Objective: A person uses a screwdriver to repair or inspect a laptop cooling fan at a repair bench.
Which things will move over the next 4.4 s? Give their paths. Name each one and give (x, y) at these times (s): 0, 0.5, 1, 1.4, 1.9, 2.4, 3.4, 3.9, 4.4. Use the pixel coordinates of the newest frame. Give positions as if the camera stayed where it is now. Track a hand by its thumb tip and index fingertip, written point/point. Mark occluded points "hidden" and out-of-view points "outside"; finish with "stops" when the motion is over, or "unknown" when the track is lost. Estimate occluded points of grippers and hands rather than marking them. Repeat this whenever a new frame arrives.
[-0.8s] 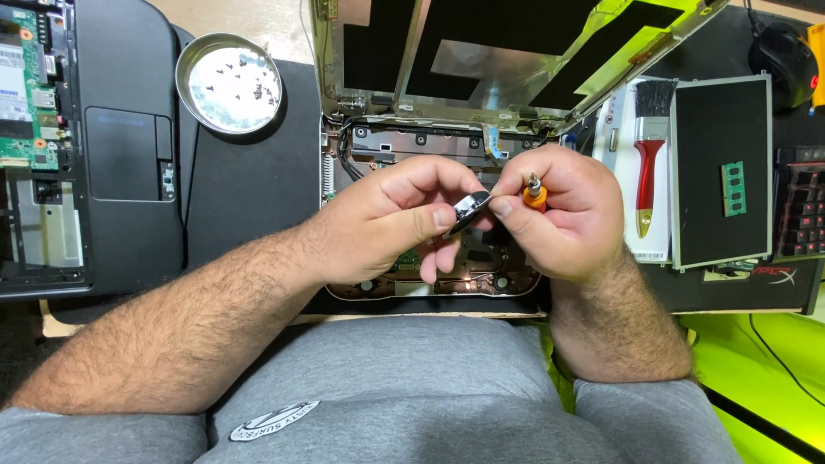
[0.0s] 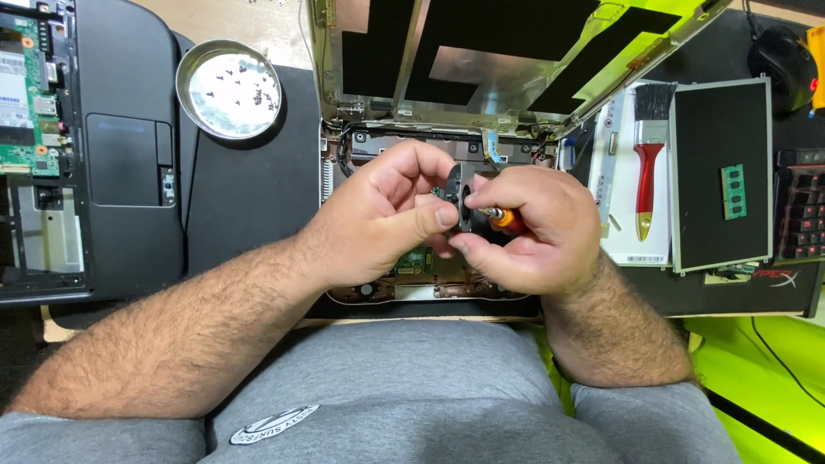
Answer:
small black laptop cooling fan: (458, 204) (463, 206) (429, 195) (413, 199) (413, 197) (413, 197) (420, 206) (420, 210) (418, 197)
orange-handled screwdriver: (505, 219) (504, 218) (510, 204) (475, 210) (474, 218) (476, 217) (472, 217) (475, 221) (509, 202)
left hand: (456, 213)/(458, 186) (474, 263)/(486, 164) (433, 229)/(465, 146) (447, 208)/(450, 175) (448, 216)/(447, 168) (449, 216)/(448, 167) (443, 199)/(438, 179) (445, 204)/(435, 184) (443, 238)/(452, 171)
right hand: (451, 231)/(473, 203) (470, 223)/(480, 207) (504, 214)/(502, 187) (468, 217)/(472, 190) (470, 222)/(475, 207) (471, 222)/(475, 204) (463, 228)/(464, 208) (467, 225)/(459, 212) (485, 213)/(488, 183)

